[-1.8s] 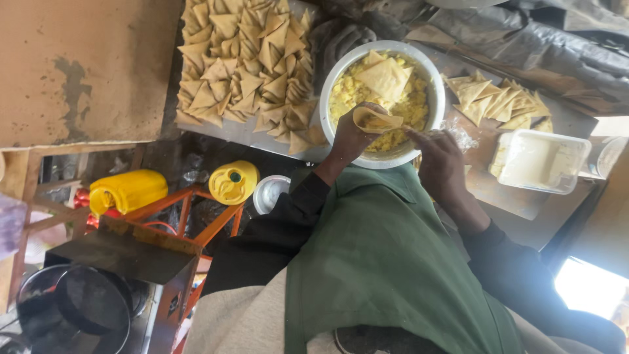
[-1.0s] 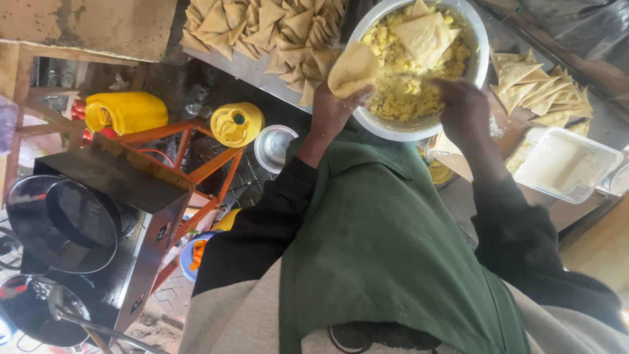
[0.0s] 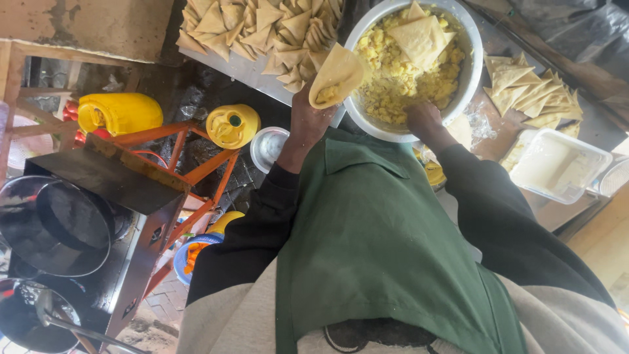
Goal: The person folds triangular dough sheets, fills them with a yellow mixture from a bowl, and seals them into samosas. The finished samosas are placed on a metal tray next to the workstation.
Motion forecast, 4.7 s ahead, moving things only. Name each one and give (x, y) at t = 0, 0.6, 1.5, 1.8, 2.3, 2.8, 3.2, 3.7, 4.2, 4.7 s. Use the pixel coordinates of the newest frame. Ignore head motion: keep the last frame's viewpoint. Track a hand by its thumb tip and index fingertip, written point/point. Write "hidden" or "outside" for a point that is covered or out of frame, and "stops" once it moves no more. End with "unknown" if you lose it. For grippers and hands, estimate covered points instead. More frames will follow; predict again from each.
triangular dough samosa: (336, 78) (368, 84) (427, 75) (437, 80) (460, 105) (495, 74) (534, 88) (520, 90) (510, 104) (505, 109)
metal spoon: (403, 98) (420, 87) (456, 91) (469, 98) (475, 134) (453, 108) hidden hidden hidden hidden
left hand: (338, 98)/(332, 74) (370, 104)/(363, 77) (424, 96)/(427, 63) (434, 102)/(440, 71) (450, 116)/(467, 99) (490, 96)/(505, 77) (504, 118)/(529, 85) (504, 116)/(524, 90) (489, 121)/(495, 116) (499, 109)/(506, 107)
right hand: (413, 114)/(407, 116) (444, 104)/(434, 84) (477, 121)/(472, 101) (490, 126)/(482, 104) (492, 163)/(492, 139) (451, 113)/(450, 108) (501, 125)/(528, 108) (513, 101)/(527, 91) (512, 108)/(540, 97) (510, 140)/(532, 132)

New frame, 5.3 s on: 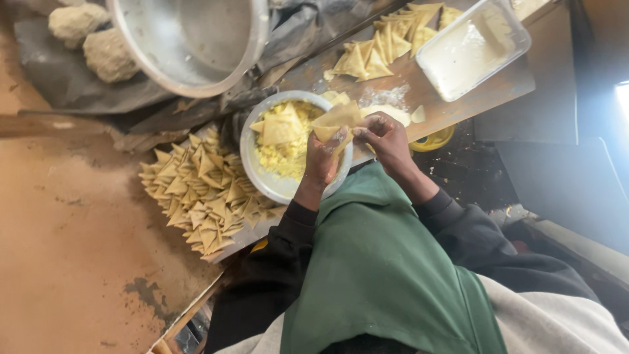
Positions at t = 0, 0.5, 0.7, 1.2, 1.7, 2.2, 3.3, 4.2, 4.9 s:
triangular dough samosa: (338, 121) (363, 101) (360, 99) (366, 97) (320, 132) (321, 129) (257, 178) (287, 157) (300, 174)
left hand: (343, 131)/(345, 117) (365, 107)/(360, 93) (364, 105)/(358, 93) (363, 105)/(366, 94) (309, 134)/(311, 125) (320, 144)/(322, 131) (267, 223)/(269, 190) (292, 164)/(301, 150) (302, 184)/(301, 163)
right hand: (357, 130)/(359, 125) (474, 49)/(492, 26) (481, 45)/(493, 28) (408, 124)/(384, 89) (364, 147)/(344, 132) (354, 146)/(326, 119) (308, 172)/(280, 150) (298, 163)/(284, 133) (286, 152)/(274, 132)

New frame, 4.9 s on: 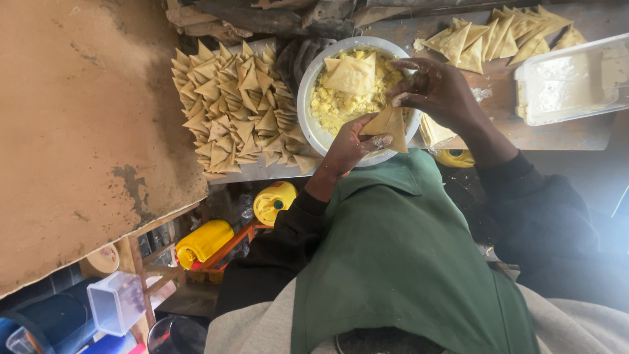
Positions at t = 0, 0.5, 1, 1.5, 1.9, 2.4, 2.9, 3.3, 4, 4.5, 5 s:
triangular dough samosa: (388, 127) (370, 115) (370, 120) (338, 155) (288, 141) (265, 161) (286, 186) (296, 156) (441, 88) hidden hidden
left hand: (390, 138)/(390, 115) (356, 120)/(369, 105) (367, 127)/(367, 113) (331, 151)/(335, 142) (289, 141)/(285, 134) (271, 163)/(262, 159) (290, 189)/(282, 183) (296, 166)/(287, 156) (298, 159)/(294, 149) (288, 143)/(279, 145) (292, 142)/(284, 142)
right hand: (397, 97)/(392, 68) (388, 134)/(381, 113) (376, 110)/(379, 82) (359, 136)/(356, 125) (400, 134)/(397, 124) (319, 174)/(312, 161) (312, 160)/(306, 149) (303, 169)/(291, 150) (438, 92)/(444, 63) (448, 89)/(445, 70) (333, 137)/(316, 132)

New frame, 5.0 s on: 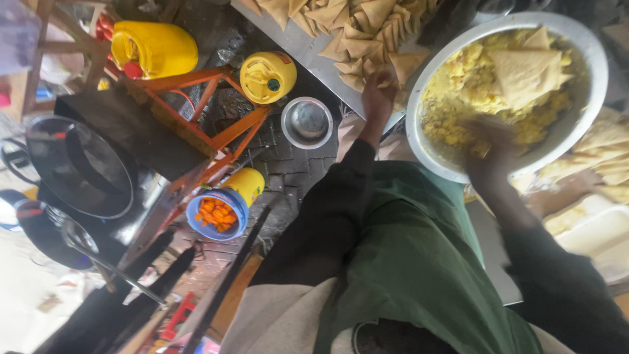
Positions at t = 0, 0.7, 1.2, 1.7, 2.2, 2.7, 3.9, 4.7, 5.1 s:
metal spoon: (492, 154) (492, 154) (492, 154) hidden hidden hidden hidden (496, 169) (492, 158)
triangular dough samosa: (524, 75) (507, 74) (489, 85) (425, 100) (410, 121) (382, 111) (369, 134) (423, 122) (457, 109)
left hand: (395, 82)/(387, 72) (303, 177)/(302, 170) (435, 129)/(430, 106) (438, 109)/(444, 91) (427, 153)/(415, 130) (408, 149)/(399, 135) (400, 170)/(379, 153) (438, 166)/(431, 140) (482, 167)/(475, 128)
right hand: (472, 143)/(470, 125) (516, 83)/(529, 59) (506, 97)/(519, 87) (451, 124)/(448, 113) (436, 143)/(434, 125) (457, 161)/(468, 160) (456, 151)/(449, 140) (532, 190)/(520, 174) (522, 194)/(519, 186)

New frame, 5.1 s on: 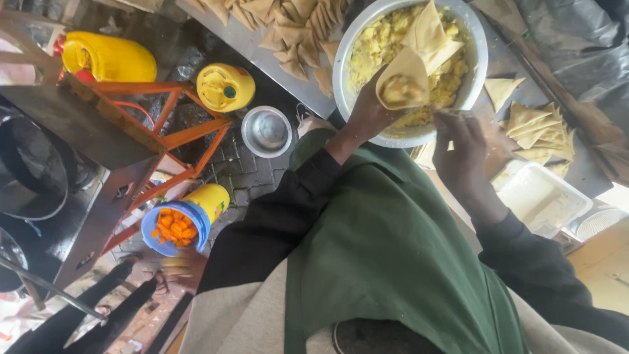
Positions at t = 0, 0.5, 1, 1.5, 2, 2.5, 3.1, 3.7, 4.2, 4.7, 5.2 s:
metal spoon: (423, 106) (418, 101) (461, 93) hidden hidden hidden hidden hidden (432, 119) hidden hidden
triangular dough samosa: (403, 82) (391, 93) (398, 62) (472, 92) (452, 88) (440, 91) (420, 73) (383, 83) (333, 75) (365, 85) (348, 76)
left hand: (412, 113)/(402, 71) (395, 104)/(396, 82) (407, 89)/(409, 64) (451, 125)/(471, 89) (453, 103)/(469, 64) (436, 111)/(444, 101) (422, 74)/(429, 63) (387, 95)/(388, 73) (338, 87)/(336, 67) (358, 94)/(366, 79) (338, 79)/(347, 52)
right hand: (441, 127)/(437, 115) (440, 118)/(429, 104) (477, 113)/(472, 109) (455, 130)/(463, 115) (453, 96)/(463, 85) (446, 90)/(466, 60) (438, 100)/(449, 85) (528, 162)/(543, 154) (544, 153)/(558, 153) (399, 127)/(386, 96) (398, 105)/(387, 88)

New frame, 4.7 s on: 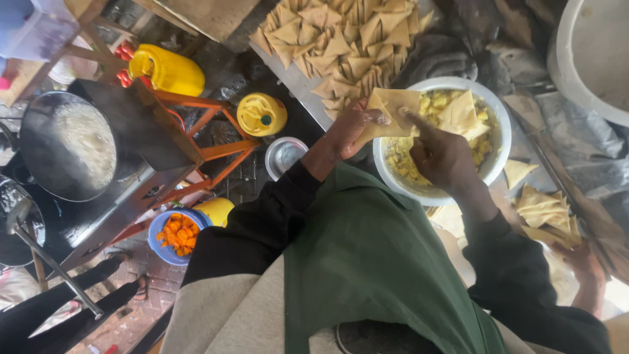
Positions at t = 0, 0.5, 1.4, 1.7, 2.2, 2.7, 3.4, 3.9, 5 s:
triangular dough samosa: (391, 112) (382, 100) (406, 95) (404, 101) (356, 106) (333, 106) (336, 120) (339, 111) (498, 160)
left hand: (385, 119)/(393, 108) (373, 100)/(383, 80) (398, 108)/(398, 94) (401, 118)/(406, 108) (351, 113)/(358, 95) (328, 107)/(334, 96) (336, 130)/(342, 114) (353, 127)/(350, 94) (496, 165)/(507, 151)
right hand: (419, 150)/(411, 121) (423, 127)/(415, 112) (412, 141)/(406, 96) (425, 125)/(420, 77) (388, 126)/(379, 84) (378, 142)/(362, 117) (364, 132)/(344, 99) (335, 103)/(330, 81) (521, 177)/(567, 154)

